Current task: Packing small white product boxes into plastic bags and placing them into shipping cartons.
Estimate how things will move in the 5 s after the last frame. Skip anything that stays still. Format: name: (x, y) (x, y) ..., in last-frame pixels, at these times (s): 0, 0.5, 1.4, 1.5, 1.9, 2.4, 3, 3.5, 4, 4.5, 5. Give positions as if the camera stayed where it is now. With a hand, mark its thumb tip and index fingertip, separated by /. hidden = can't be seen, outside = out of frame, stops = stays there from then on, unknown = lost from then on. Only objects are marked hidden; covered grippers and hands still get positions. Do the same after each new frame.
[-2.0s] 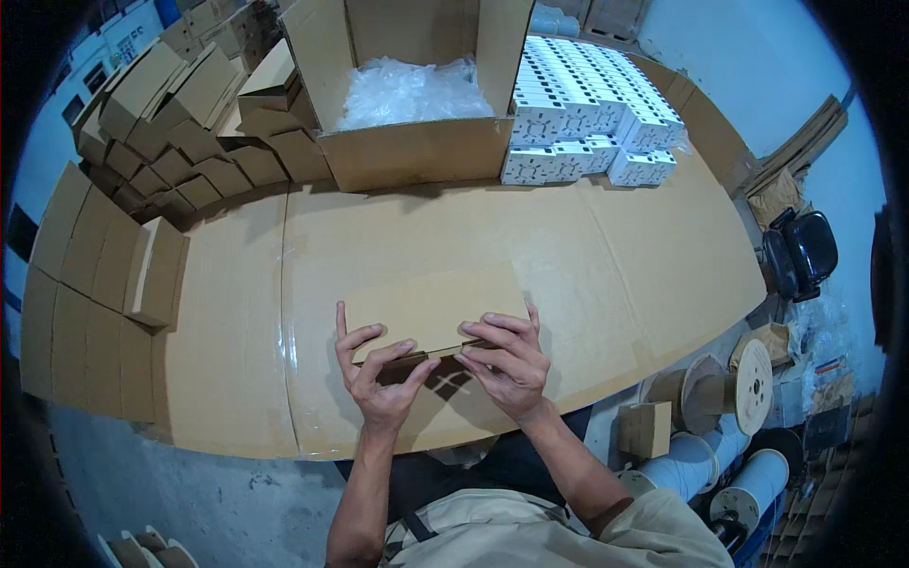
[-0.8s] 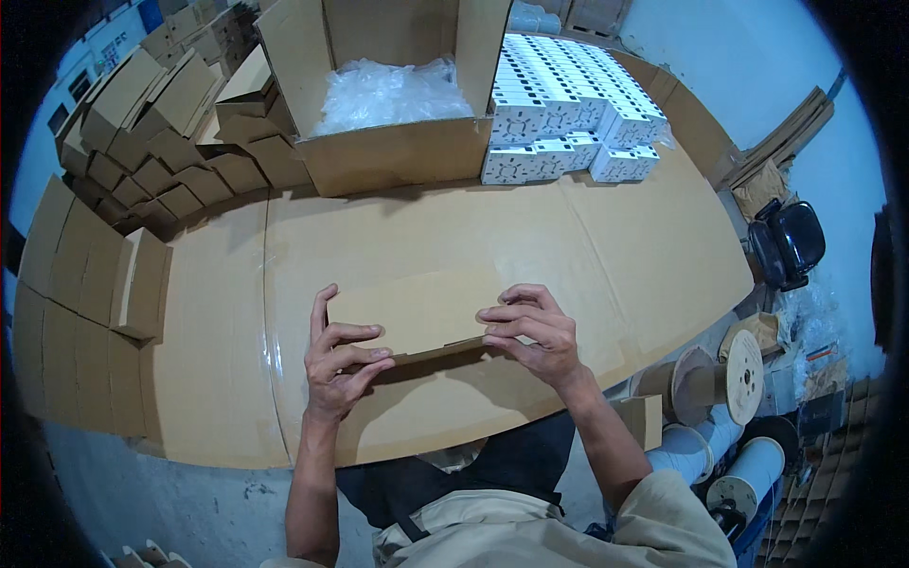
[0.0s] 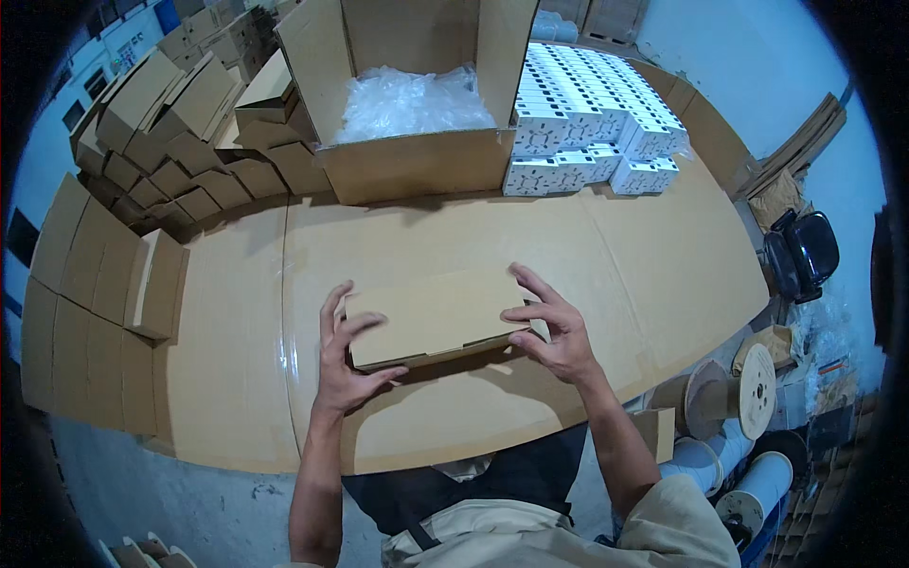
closed brown cardboard carton: (438, 321) (384, 291) (119, 265) stops
open brown cardboard carton: (270, 97) (270, 97) (270, 97) (270, 97) (270, 97) (270, 97) (270, 97) (270, 97) (284, 83) (282, 78) (216, 41)
left hand: (410, 367)/(382, 318) (376, 353)/(327, 306) (136, 286)/(105, 293) (135, 287)/(104, 295) (129, 291)/(105, 291) (135, 267)/(124, 242) (127, 275)/(118, 248) (164, 218)/(137, 200) (309, 102)/(273, 62) (271, 70)/(263, 67) (183, 45)/(187, 65)
right hand: (507, 346)/(502, 311) (549, 306)/(548, 276) (553, 302)/(549, 277) (554, 302)/(549, 277) (555, 301)/(550, 278) (557, 303)/(553, 278) (558, 303)/(554, 280) (550, 309)/(551, 281) (544, 313)/(546, 289) stops

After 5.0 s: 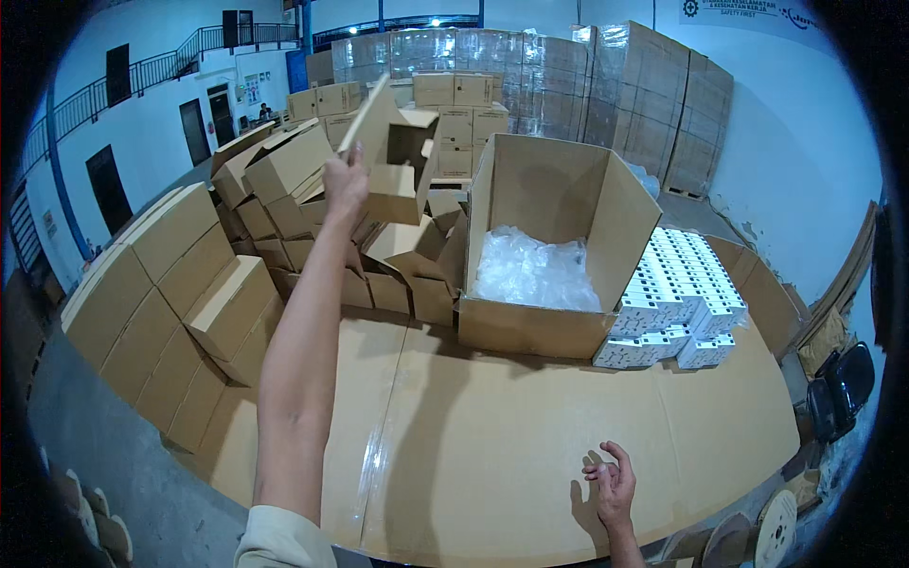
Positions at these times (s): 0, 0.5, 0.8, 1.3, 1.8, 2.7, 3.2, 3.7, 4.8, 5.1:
open brown cardboard carton: (393, 159) (384, 309) (424, 396) (432, 401) (436, 399) (440, 404) (435, 387) (427, 363) (415, 362) (415, 362)
left hand: (360, 145)/(355, 163) (294, 315)/(306, 306) (350, 402)/(363, 396) (348, 397)/(361, 385) (451, 494)/(456, 458) (448, 513)/(410, 480) (464, 455)/(395, 430) (460, 428)/(393, 402) (529, 412)/(531, 396) (528, 413)/(531, 396)
right hand: (604, 465)/(608, 445) (554, 436)/(558, 409) (500, 390)/(511, 357) (483, 379)/(487, 358) (483, 376)/(486, 358) (490, 340)/(492, 338) (476, 387)/(487, 365) (497, 410)/(501, 395) (681, 368)/(682, 353) (717, 331)/(723, 306)

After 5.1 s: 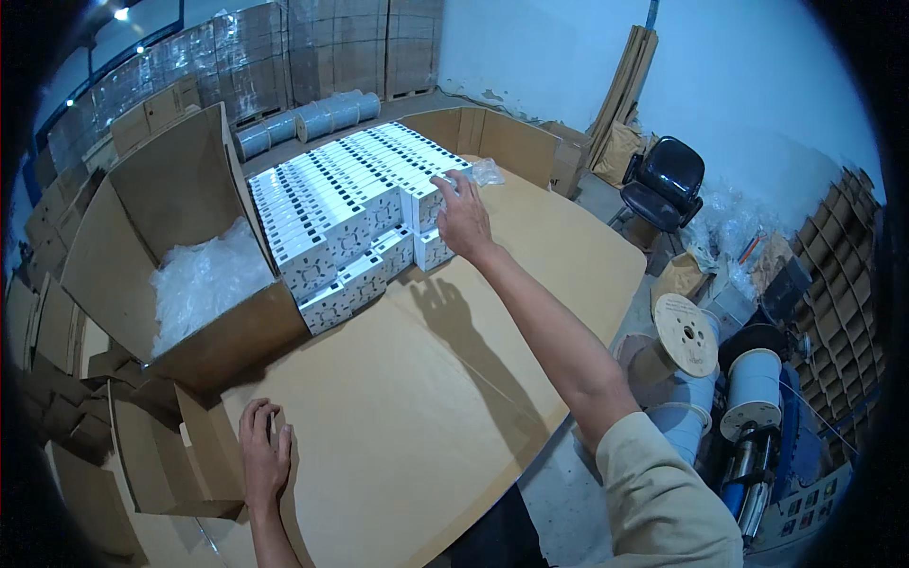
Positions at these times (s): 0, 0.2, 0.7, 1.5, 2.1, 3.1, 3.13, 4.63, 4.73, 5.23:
small white product box: (435, 207) (434, 206) (439, 214) (284, 379) (254, 395) (255, 405) stops
clear plastic bag: hidden hidden hidden hidden hidden hidden hidden (157, 229) (156, 212) (244, 387)
left hand: (285, 430)/(275, 412) (284, 432)/(276, 414) (284, 432)/(275, 414) (262, 412)/(263, 409) (256, 409)/(244, 394) (246, 426)/(226, 403) (241, 423)/(222, 401) (153, 231)/(153, 232) (142, 218)/(144, 219) (217, 382)/(231, 377)
right hand: (444, 211)/(435, 182) (446, 213)/(435, 185) (455, 215)/(444, 195) (321, 372)/(302, 355) (299, 396)/(298, 385) (320, 383)/(309, 360) (321, 383)/(311, 361) (327, 383)/(323, 372) stops

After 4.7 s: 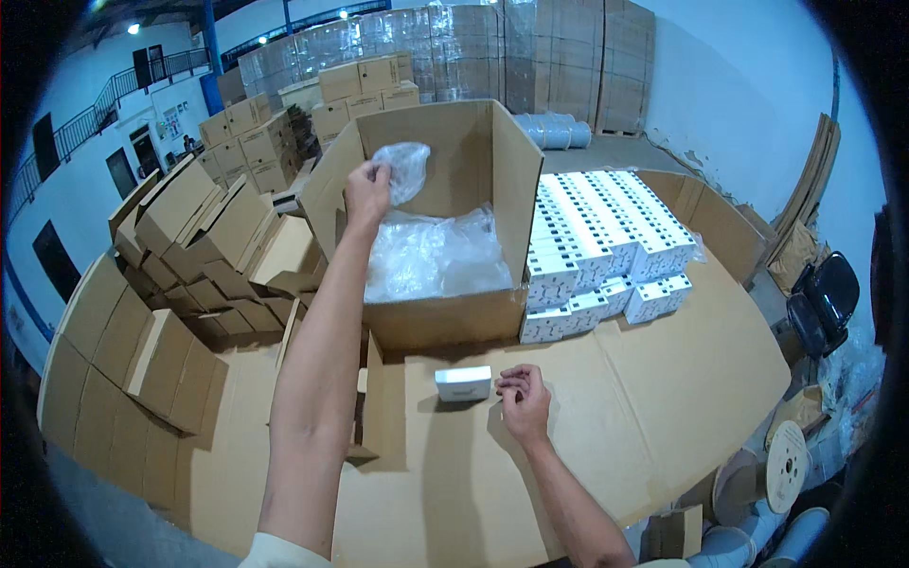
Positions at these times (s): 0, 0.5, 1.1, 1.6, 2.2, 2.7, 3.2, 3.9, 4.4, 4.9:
clear plastic bag: (401, 172) (461, 365) (467, 421) (458, 427) (460, 413) (462, 417) (446, 428) stops
left hand: (385, 172)/(383, 172) (440, 352)/(449, 351) (471, 432)/(464, 418) (439, 414)/(443, 406) (440, 415)/(439, 426) (432, 416)/(426, 417) (410, 409)/(416, 408) (422, 416)/(417, 408) (409, 413)/(411, 407) (426, 414)/(427, 413)
right hand: (508, 384)/(509, 375) (518, 384)/(518, 376) (481, 413)/(483, 410) (482, 406)/(480, 418) (489, 400)/(481, 398) (488, 406)/(488, 407) (464, 429)/(465, 418) (507, 390)/(492, 391) (486, 408)/(483, 415) (480, 406)/(472, 407)

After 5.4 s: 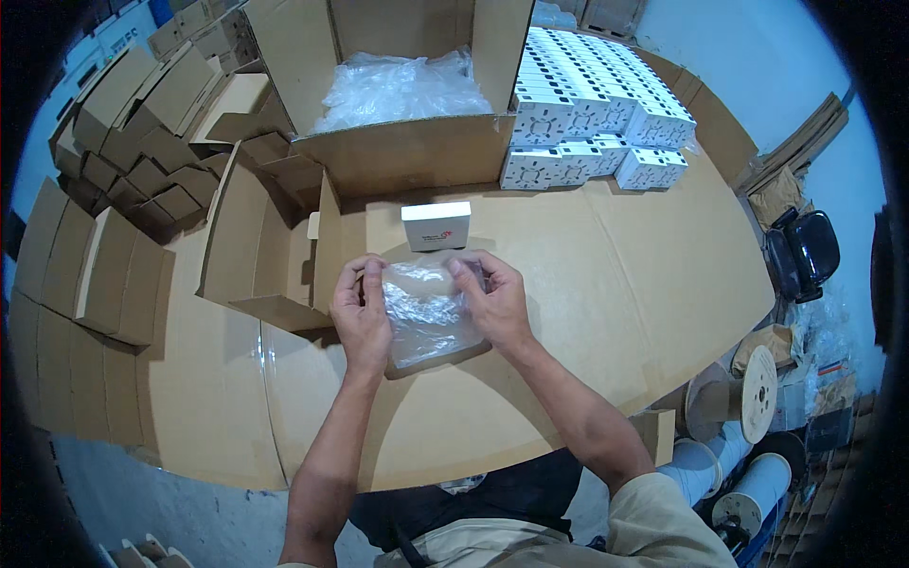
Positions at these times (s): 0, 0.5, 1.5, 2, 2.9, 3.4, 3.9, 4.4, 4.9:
small white product box: (436, 226) (436, 226) (436, 226) (436, 226) (436, 226) (436, 226) (435, 222) (457, 191) (455, 193)
clear plastic bag: (428, 310) (425, 302) (443, 298) (435, 297) (441, 293) (439, 277) (425, 272) stops
left hand: (367, 260)/(379, 261) (371, 262)/(368, 253) (454, 306)/(433, 282) (444, 299)/(425, 281) (458, 321)/(441, 308) (444, 313)/(428, 291) (441, 304)/(417, 277) stops
right hand: (457, 261)/(447, 270) (455, 263)/(452, 274) (469, 271)/(471, 251) (464, 286)/(467, 271) (418, 261)/(418, 250) (469, 213)/(462, 205) (465, 236)/(457, 207) (485, 210)/(498, 189) (493, 212)/(503, 200)

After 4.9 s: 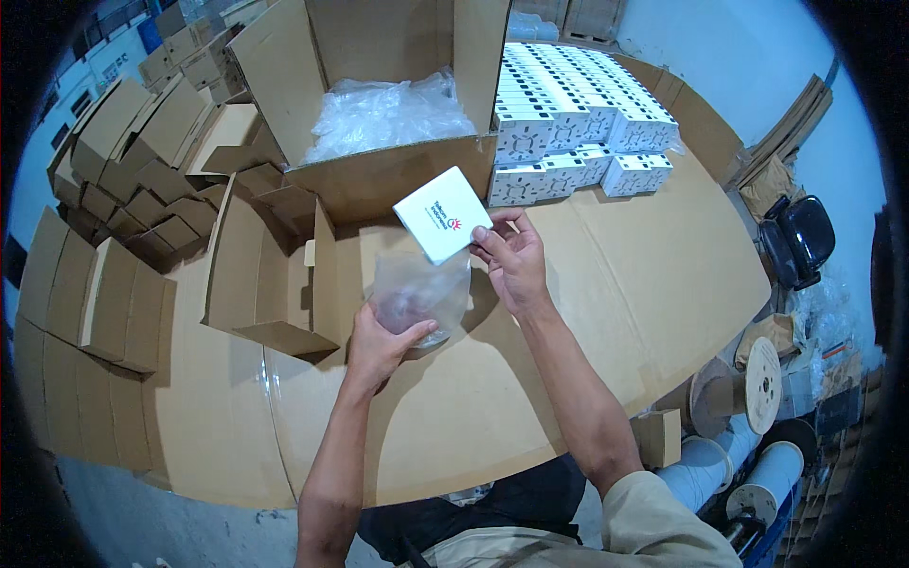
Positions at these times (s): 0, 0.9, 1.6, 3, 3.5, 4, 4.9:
small white product box: (443, 214) (426, 269) (411, 275) (412, 285) (425, 296) stops
clear plastic bag: (420, 297) (427, 311) (417, 299) (409, 280) (422, 293) stops
left hand: (436, 325)/(415, 295) (430, 313)/(416, 291) (391, 283)/(394, 276) (387, 276)/(380, 254) (405, 291)/(406, 282) (393, 279)/(386, 286) (395, 281)/(376, 271)
right hand: (480, 230)/(489, 218) (458, 255)/(465, 240) (446, 260)/(445, 257) (439, 271)/(440, 243) (442, 285)/(437, 279) (440, 277)/(451, 279) (439, 305)/(425, 281)

